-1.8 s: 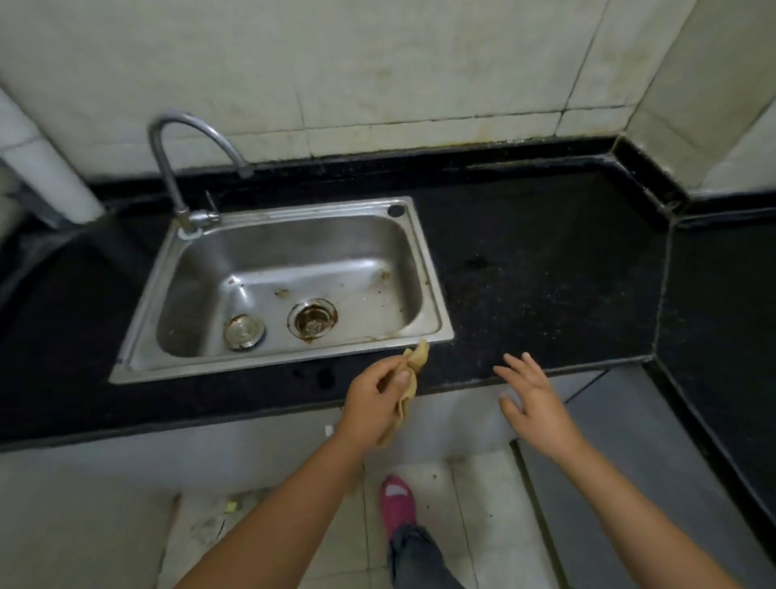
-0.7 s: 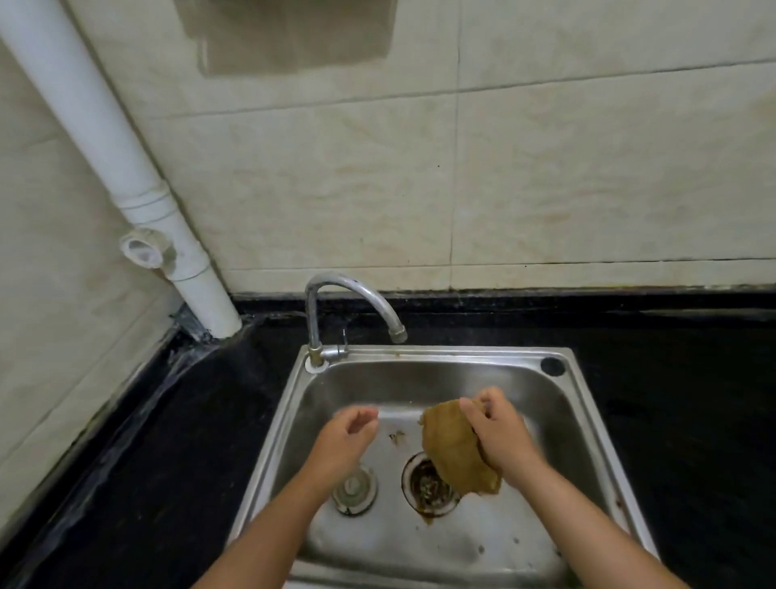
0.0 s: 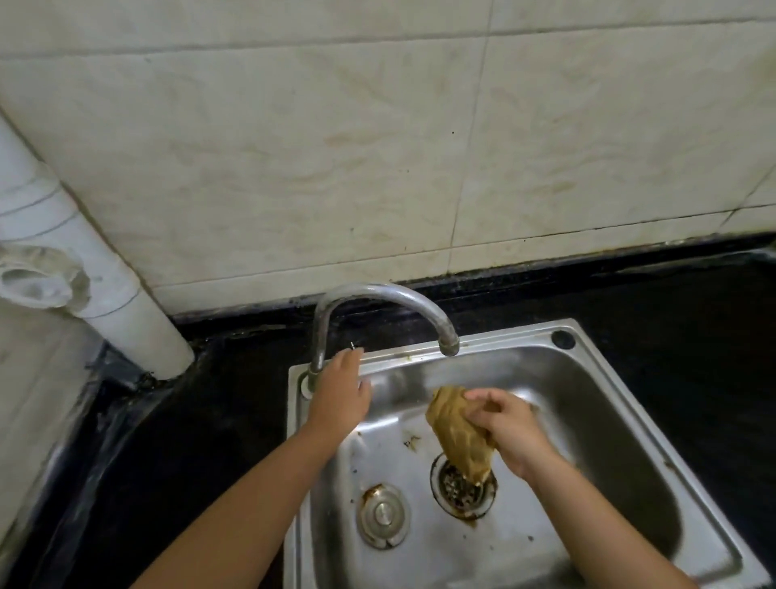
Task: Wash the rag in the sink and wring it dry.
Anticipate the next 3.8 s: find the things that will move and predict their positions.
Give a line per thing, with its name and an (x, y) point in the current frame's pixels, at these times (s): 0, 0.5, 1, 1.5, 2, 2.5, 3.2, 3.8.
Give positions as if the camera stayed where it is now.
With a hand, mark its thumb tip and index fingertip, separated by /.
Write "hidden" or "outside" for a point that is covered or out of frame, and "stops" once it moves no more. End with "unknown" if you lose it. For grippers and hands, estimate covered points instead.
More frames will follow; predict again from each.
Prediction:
yellow-brown rag: (460, 431) (465, 426) (454, 418) (453, 410) (446, 410) (445, 405) (452, 409) (444, 409)
chrome faucet lever: (353, 350) (354, 357) (354, 364) (358, 369) (351, 368) stops
left hand: (363, 374)/(359, 343) (346, 356)/(354, 335) (357, 362)/(358, 352) (358, 369)/(359, 357) (403, 413)/(398, 401) (424, 366)/(424, 364) (423, 372)/(445, 374) (408, 375)/(431, 384)
right hand: (465, 416)/(460, 401) (469, 416)/(467, 392) (461, 407)/(463, 383) (459, 402)/(461, 378) (458, 398)/(453, 381) (455, 402)/(464, 375) (454, 375)/(455, 388) (445, 379)/(450, 387)

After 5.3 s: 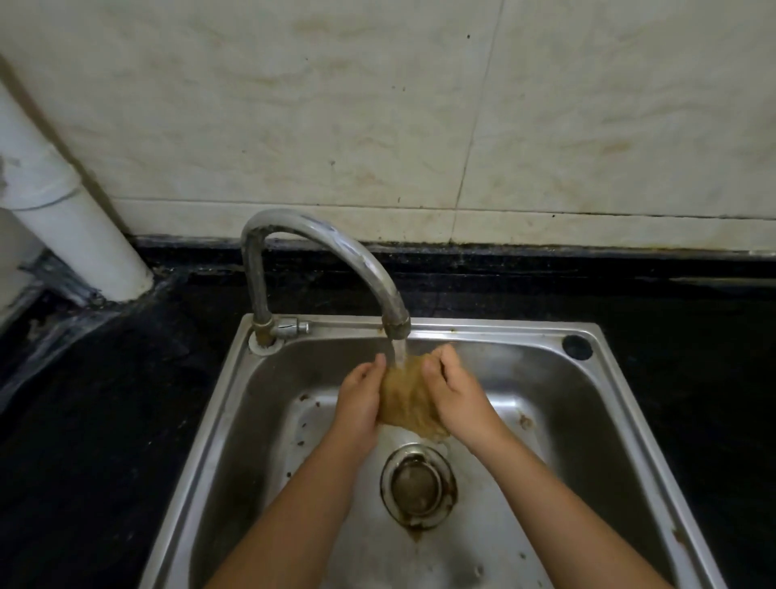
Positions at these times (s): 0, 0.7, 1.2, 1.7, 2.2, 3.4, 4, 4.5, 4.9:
yellow-brown rag: (409, 397) (397, 396) (405, 416) (407, 416) (400, 437) (415, 367) (414, 385) (414, 399) (404, 404)
left hand: (384, 356)/(397, 363) (363, 350)/(374, 359) (391, 353)/(412, 373) (394, 351)/(416, 371) (390, 354)/(400, 374) (398, 351)/(417, 370) (385, 353)/(395, 366) (407, 356)/(417, 369) (394, 346)/(406, 361)
right hand: (417, 354)/(425, 374) (416, 352)/(412, 377) (402, 371)/(402, 398) (406, 350)/(393, 367) (394, 361)/(389, 359) (402, 374)/(396, 395) (393, 368)/(379, 394) (432, 337)/(431, 366) (410, 342)/(400, 372)

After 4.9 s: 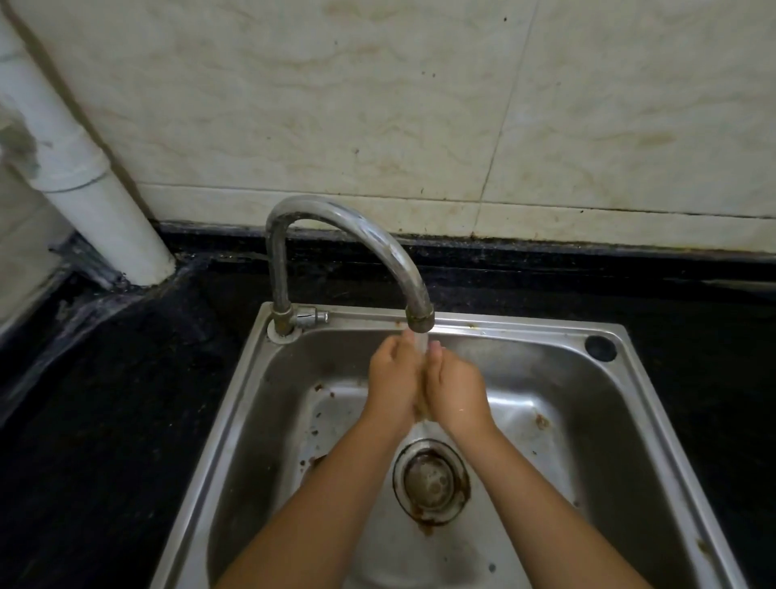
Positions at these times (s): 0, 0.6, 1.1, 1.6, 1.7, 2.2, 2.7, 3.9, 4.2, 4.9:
yellow-brown rag: (422, 398) (440, 390) (435, 398) (449, 414) (429, 404) (430, 391) (441, 382) (429, 391) (430, 392) (434, 395)
left hand: (414, 339)/(426, 354) (414, 333)/(436, 347) (421, 359)/(432, 366) (436, 347)/(455, 363) (416, 348)/(439, 368) (398, 332)/(426, 354) (407, 349)/(425, 365) (397, 334)/(399, 358) (408, 327)/(429, 351) (413, 330)/(437, 357)
right hand: (430, 335)/(418, 366) (465, 336)/(445, 361) (441, 350)/(445, 371) (446, 346)/(435, 368) (430, 354)/(420, 372) (451, 341)/(443, 360) (449, 342)/(447, 361) (444, 352)/(444, 361) (425, 352)/(428, 380) (443, 339)/(433, 362)

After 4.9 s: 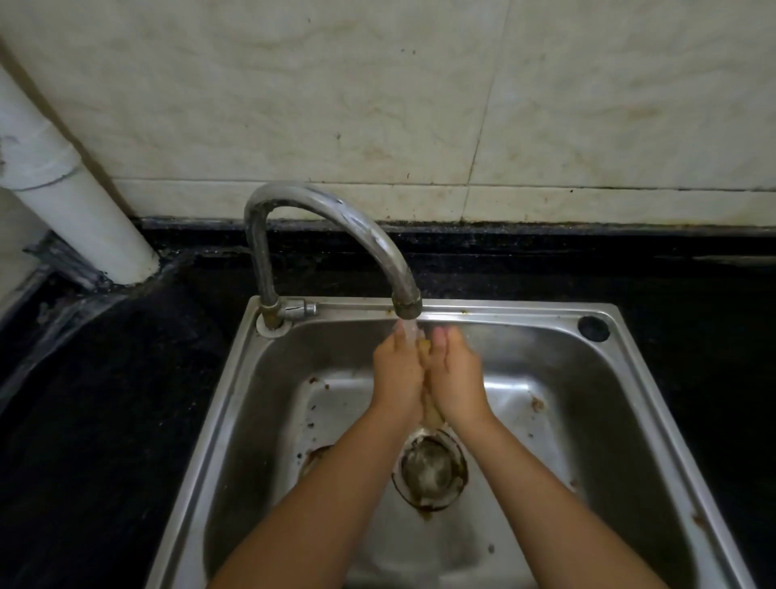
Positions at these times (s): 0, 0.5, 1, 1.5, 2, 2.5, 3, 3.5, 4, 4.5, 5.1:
yellow-brown rag: (427, 383) (423, 373) (418, 398) (420, 398) (419, 396) (419, 395) (418, 394) (419, 384) (435, 403) (425, 384) (411, 380)
left hand: (403, 319)/(428, 345) (394, 349)/(427, 348) (385, 338)/(404, 358) (401, 343)/(423, 368) (396, 332)/(419, 356) (396, 335)/(418, 355) (377, 333)/(405, 369) (394, 365)/(418, 365) (409, 349)/(441, 363) (397, 343)/(406, 356) (387, 348)/(395, 335)
right hand: (434, 326)/(425, 350) (440, 316)/(423, 313) (426, 358)/(419, 378) (424, 379)/(428, 402) (410, 331)/(408, 359) (409, 340)/(403, 385) (422, 355)/(425, 351) (428, 340)/(427, 345) (437, 332)/(436, 355) (437, 339)/(443, 342) (420, 349)/(419, 374)

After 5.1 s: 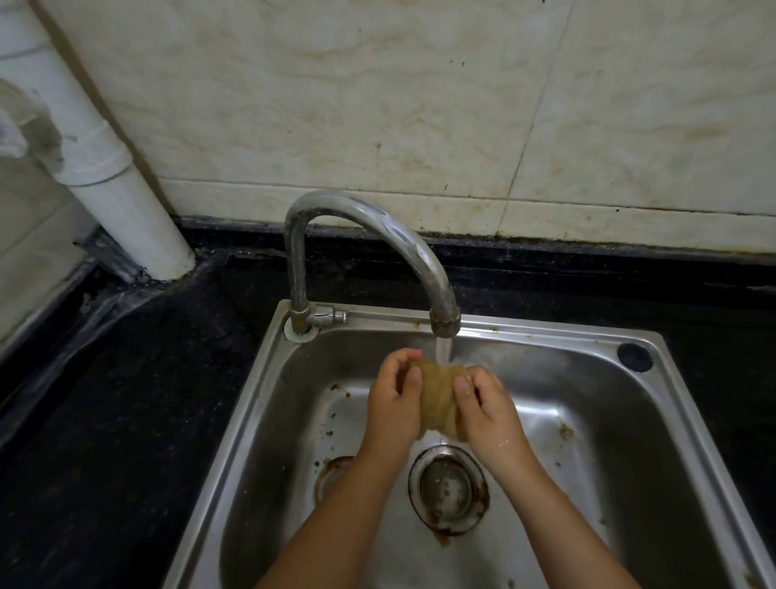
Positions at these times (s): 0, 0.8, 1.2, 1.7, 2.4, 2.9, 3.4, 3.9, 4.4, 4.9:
yellow-brown rag: (440, 398) (449, 421) (448, 433) (454, 395) (439, 387) (432, 392) (429, 378) (432, 378) (456, 453) (549, 525)
chrome faucet lever: (339, 317) (339, 317) (339, 317) (339, 317) (339, 317) (343, 317) (347, 293) (346, 299) stops
left hand: (416, 362)/(426, 350) (432, 356)/(441, 354) (429, 364)/(437, 361) (476, 428)/(468, 392) (450, 414)/(447, 393) (351, 320)/(347, 301) (352, 289)/(349, 276) (365, 318)/(347, 276) (439, 494)/(451, 459) (550, 560)/(546, 538)
right hand: (450, 367)/(449, 392) (444, 352)/(438, 378) (457, 360)/(445, 386) (455, 370)/(462, 360) (471, 411)/(455, 376) (445, 385)/(445, 362) (412, 375)/(448, 360) (416, 374)/(453, 358) (452, 469)/(475, 409) (572, 535)/(574, 514)

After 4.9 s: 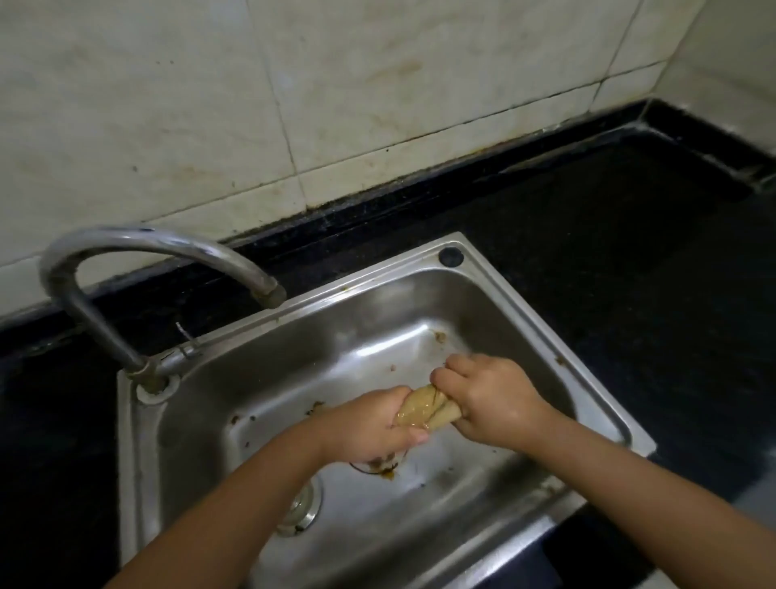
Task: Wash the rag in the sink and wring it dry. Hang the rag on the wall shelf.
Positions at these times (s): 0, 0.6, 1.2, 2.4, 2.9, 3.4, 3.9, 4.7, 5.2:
yellow-brown rag: (427, 408) (521, 392) (535, 380) (487, 435) (422, 363) (317, 367) (239, 314) outside hidden
left hand: (435, 430)/(428, 418) (514, 398)/(500, 376) (551, 399)/(541, 409) (478, 442)/(451, 426) (346, 373)/(356, 367) (240, 370)/(206, 306) (174, 324)/(159, 318) outside unknown
right hand: (443, 405)/(441, 390) (533, 418)/(512, 384) (545, 368)/(533, 359) (491, 466)/(502, 449) (444, 384)/(459, 361) (318, 379)/(331, 335) (282, 298)/(264, 280) outside unknown

